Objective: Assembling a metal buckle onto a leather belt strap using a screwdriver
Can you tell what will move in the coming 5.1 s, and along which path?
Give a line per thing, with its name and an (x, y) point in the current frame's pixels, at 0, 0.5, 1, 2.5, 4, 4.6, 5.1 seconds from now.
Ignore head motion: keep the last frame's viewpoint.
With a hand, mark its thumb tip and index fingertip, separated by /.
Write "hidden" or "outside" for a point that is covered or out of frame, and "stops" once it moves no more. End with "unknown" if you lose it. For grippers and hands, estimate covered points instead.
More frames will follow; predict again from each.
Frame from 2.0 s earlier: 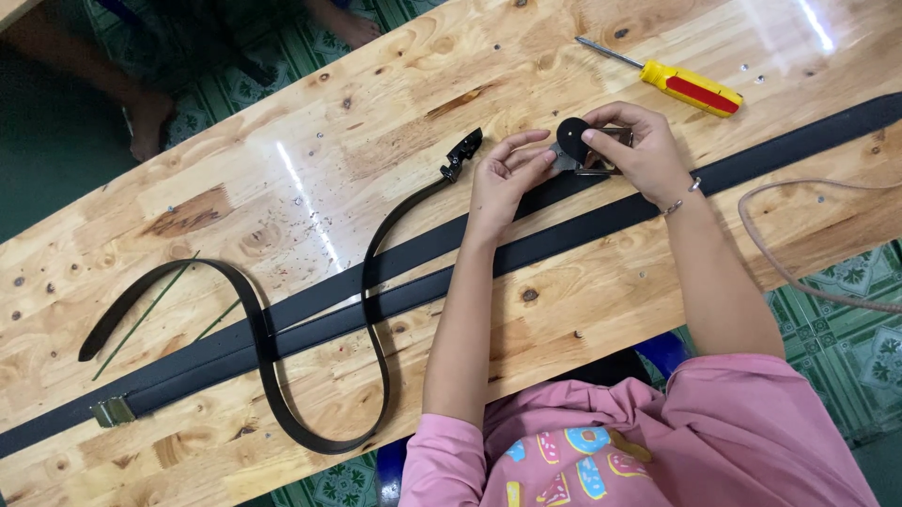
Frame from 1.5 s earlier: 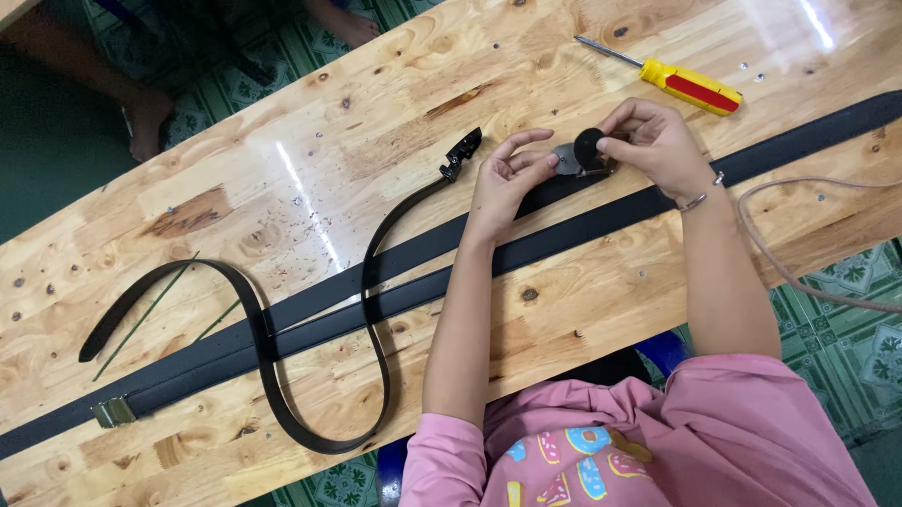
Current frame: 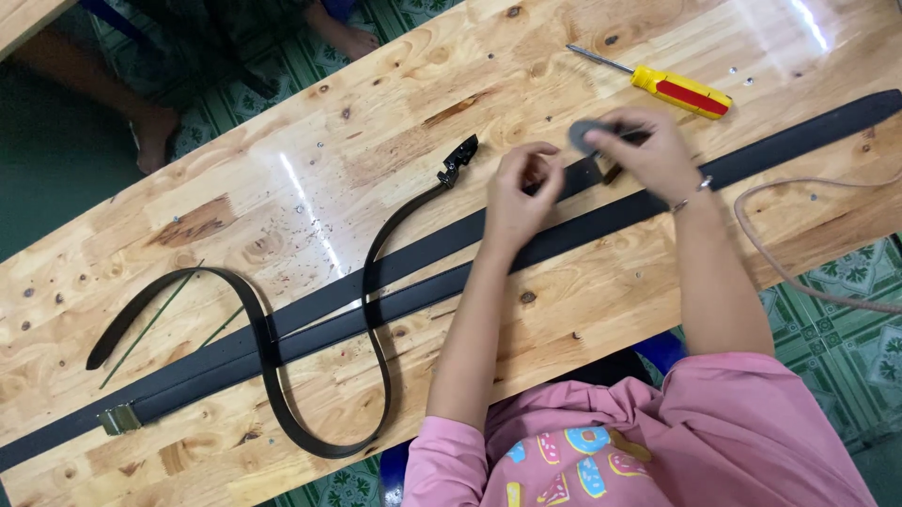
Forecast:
rectangular metal pin buckle: (610, 159) (629, 167) (628, 171) (624, 177) (635, 159) (638, 129) (623, 131)
left hand: (565, 167)/(556, 151) (595, 183)/(575, 166) (593, 181)/(577, 163) (579, 168)/(581, 157) stops
right hand: (585, 137)/(591, 131) (604, 155)/(603, 148) (602, 159)/(594, 161) (618, 174)/(604, 131) (615, 165)/(617, 145) (614, 132)/(617, 117) (596, 159)/(596, 121)

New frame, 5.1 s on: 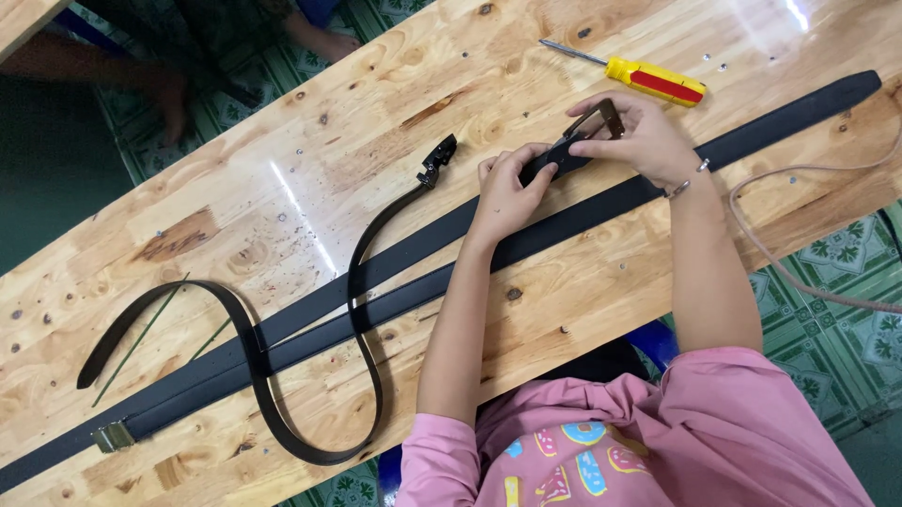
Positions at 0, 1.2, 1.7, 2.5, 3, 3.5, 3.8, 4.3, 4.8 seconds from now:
small silver screw: hidden (526, 112) (526, 112) (529, 110) (548, 133) (567, 156) (562, 157) stops
left hand: (554, 166)/(560, 157) (558, 157)/(559, 154) (558, 157)/(551, 151) (554, 187)/(557, 155) stops
right hand: (571, 153)/(569, 115) (571, 153)/(573, 110) (567, 152)/(590, 85) (539, 109)/(529, 99) (547, 118)/(553, 112) (571, 155)/(572, 151) (570, 156)/(569, 152) (573, 163)/(571, 162) (567, 159)/(564, 151)

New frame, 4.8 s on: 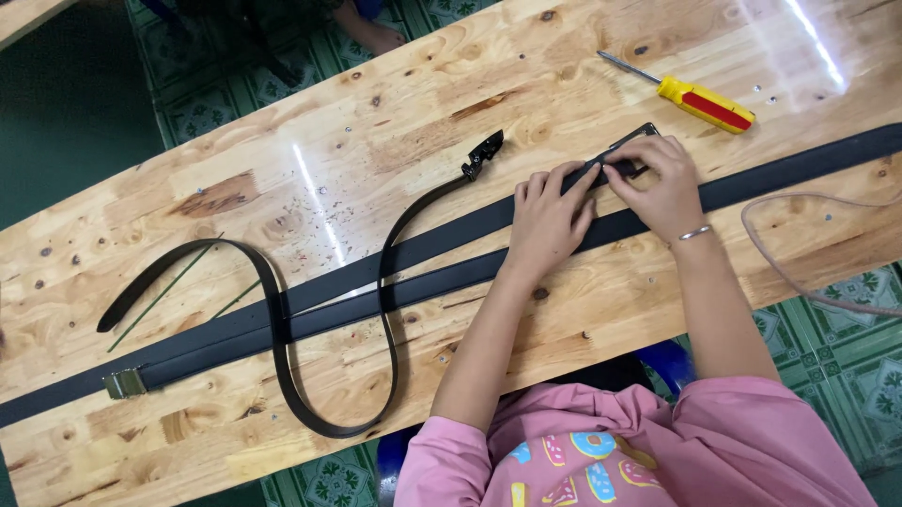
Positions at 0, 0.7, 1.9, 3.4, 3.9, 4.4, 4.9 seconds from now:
right hand: (609, 168)/(607, 160) (605, 173)/(607, 164) (610, 170)/(608, 164) (610, 169)/(610, 164) (607, 169)/(612, 164) (605, 171)/(622, 168) (628, 168)/(612, 167)

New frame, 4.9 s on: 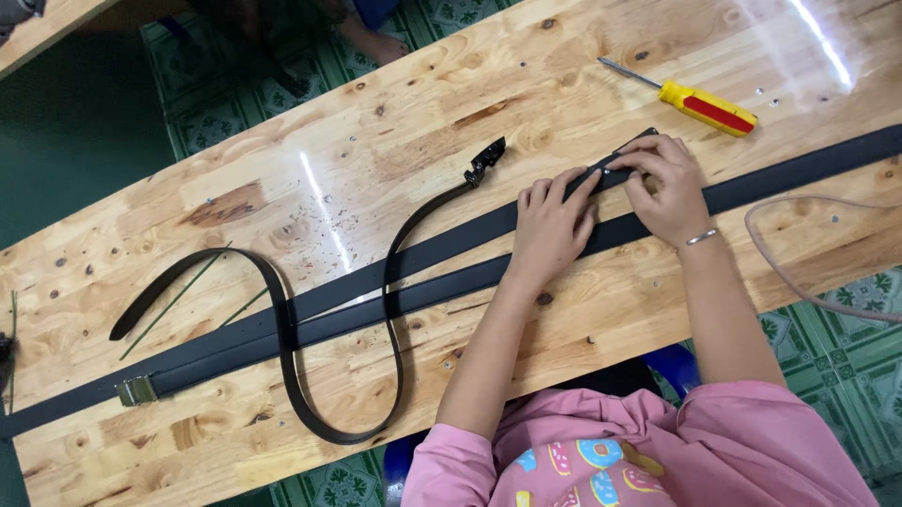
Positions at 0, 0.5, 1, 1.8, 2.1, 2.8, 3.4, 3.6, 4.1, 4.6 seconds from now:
yellow and red screwdriver: (685, 101) (685, 101) (685, 101) (685, 101) (685, 101) (685, 101) (685, 101) (682, 100) (725, 154) (728, 147)
right hand: (630, 172)/(614, 171) (635, 175)/(626, 186) (633, 171)/(619, 170) (639, 173)/(628, 188) (642, 169)/(632, 186) (645, 168)/(635, 187) (702, 140)/(767, 81) (691, 136)/(734, 95) (815, 133)/(764, 117) (820, 134)/(779, 118)

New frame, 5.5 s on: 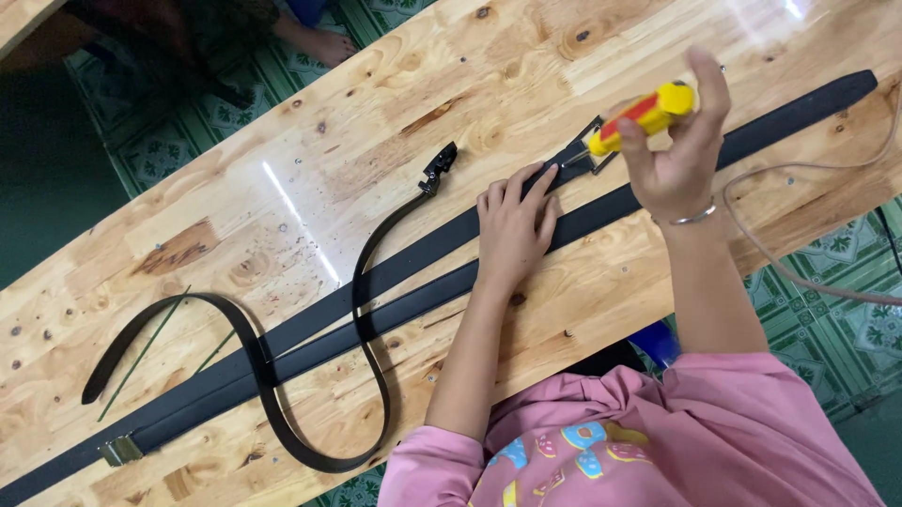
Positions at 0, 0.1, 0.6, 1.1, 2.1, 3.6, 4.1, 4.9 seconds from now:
yellow and red screwdriver: (620, 131) (609, 127) (598, 132) (599, 120) (619, 122) (599, 138) (615, 123) (621, 103)
right hand: (628, 120)/(688, 62) (596, 121)/(638, 68) (578, 119)/(598, 94) (600, 90)/(611, 65) (618, 91)/(609, 51) (587, 147)/(575, 73) (607, 76)/(650, 51) (621, 63)/(647, 24)

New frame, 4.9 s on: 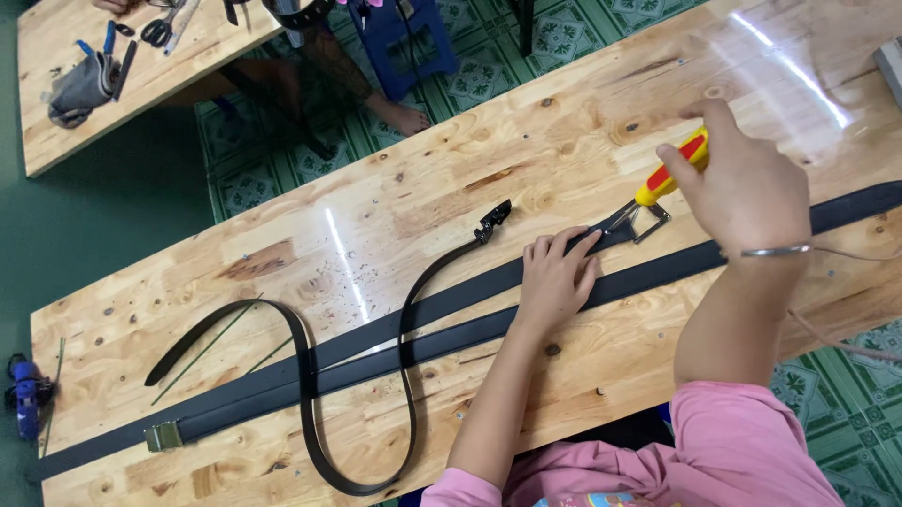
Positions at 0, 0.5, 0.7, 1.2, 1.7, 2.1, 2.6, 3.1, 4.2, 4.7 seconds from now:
yellow and red screwdriver: (662, 182) (631, 173) (661, 190) (645, 202) (652, 210) (654, 210) (655, 200) (656, 192) (656, 202) (647, 192)
small silver screw: (607, 231) (604, 234) (602, 238) (589, 244) (593, 241) (597, 238) (601, 237) stops
right hand: (664, 151)/(687, 124) (624, 160)/(650, 81) (667, 153)/(701, 130) (672, 196)/(696, 157) (690, 200)/(710, 160) (682, 202)/(703, 175) (692, 192)/(717, 161) (674, 179)/(658, 155) (641, 209)/(675, 155) (645, 191)/(659, 151)

